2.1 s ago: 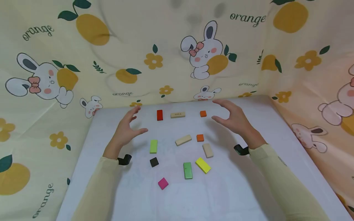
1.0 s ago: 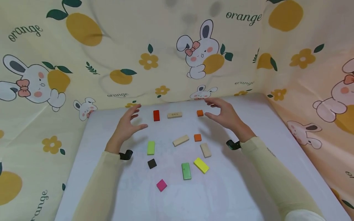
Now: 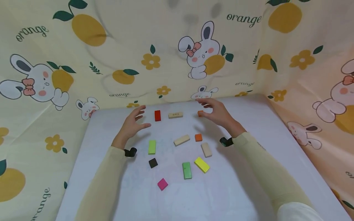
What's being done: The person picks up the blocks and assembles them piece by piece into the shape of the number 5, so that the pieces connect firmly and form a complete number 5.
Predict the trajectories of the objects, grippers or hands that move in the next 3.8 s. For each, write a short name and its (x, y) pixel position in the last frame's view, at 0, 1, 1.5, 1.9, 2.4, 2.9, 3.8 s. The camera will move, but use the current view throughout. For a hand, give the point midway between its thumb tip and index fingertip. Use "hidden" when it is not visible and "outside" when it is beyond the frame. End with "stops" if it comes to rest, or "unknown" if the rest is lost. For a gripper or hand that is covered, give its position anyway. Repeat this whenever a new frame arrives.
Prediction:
left hand: (152, 115) (156, 114) (158, 113) (159, 112) (160, 114) (161, 115) (165, 115)
right hand: (201, 107) (194, 107) (189, 108) (187, 108) (184, 112) (183, 113) (185, 111)

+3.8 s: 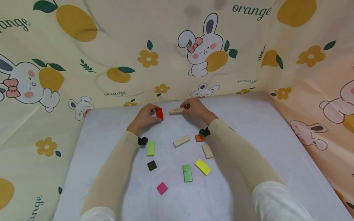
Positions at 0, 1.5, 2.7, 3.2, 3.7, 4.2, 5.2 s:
red rectangular block: (160, 114) (167, 115) stops
small orange square block: (201, 113) (201, 113) (201, 113) (201, 113) (201, 113) (201, 112) (189, 110)
left hand: (163, 114) (171, 116) (178, 113) (181, 116) stops
right hand: (185, 110) (184, 110) (192, 102) (206, 107) (204, 112) (203, 112) (192, 109)

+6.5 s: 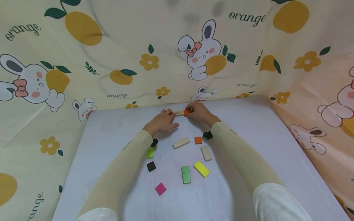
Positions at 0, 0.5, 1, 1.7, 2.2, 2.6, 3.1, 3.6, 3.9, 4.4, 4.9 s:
lime green rectangular block: (150, 152) (150, 152) (150, 152) (150, 152) (150, 152) (150, 152) (150, 151) (152, 149) (154, 145) (162, 134) (165, 129)
left hand: (180, 121) (180, 120) (179, 111) (149, 122) (153, 144) (155, 147) (156, 149) (158, 148) (160, 143) (167, 132) (170, 128)
right hand: (189, 113) (189, 113) (189, 112) (178, 109) (175, 114) stops

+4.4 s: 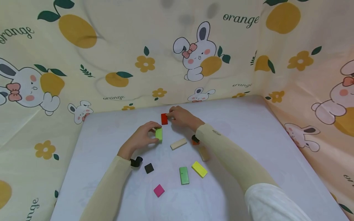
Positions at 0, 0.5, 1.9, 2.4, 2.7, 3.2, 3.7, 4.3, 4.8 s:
lime green rectangular block: (159, 135) (162, 130) (165, 129) stops
left hand: (164, 133) (167, 129) (170, 130) (168, 129) (167, 133) stops
right hand: (172, 118) (172, 118) (173, 118) (172, 118) (172, 118) (172, 118) (181, 118) (181, 140) (182, 143)

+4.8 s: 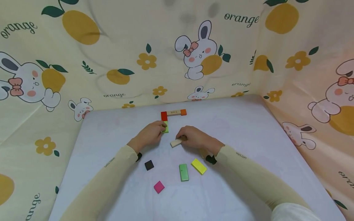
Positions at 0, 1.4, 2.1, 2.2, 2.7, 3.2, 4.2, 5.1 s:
plain wooden block: (178, 141) (176, 129) stops
left hand: (168, 132) (168, 132) (168, 132) (168, 132) (169, 128) (174, 135) (178, 138) (179, 138)
right hand: (182, 141) (181, 128) (180, 128) (180, 128) (180, 129) (180, 128) (189, 124) (197, 137)

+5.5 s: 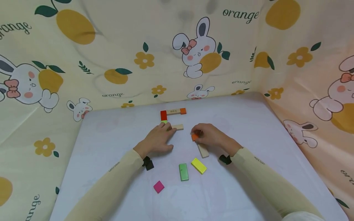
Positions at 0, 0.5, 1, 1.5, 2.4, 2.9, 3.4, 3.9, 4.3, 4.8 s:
small orange square block: (195, 136) (192, 132) (190, 129) (186, 126) stops
right hand: (196, 137) (194, 132) (193, 129) (189, 126) (188, 127) (188, 127) (197, 126) (204, 144) (205, 150) (205, 151)

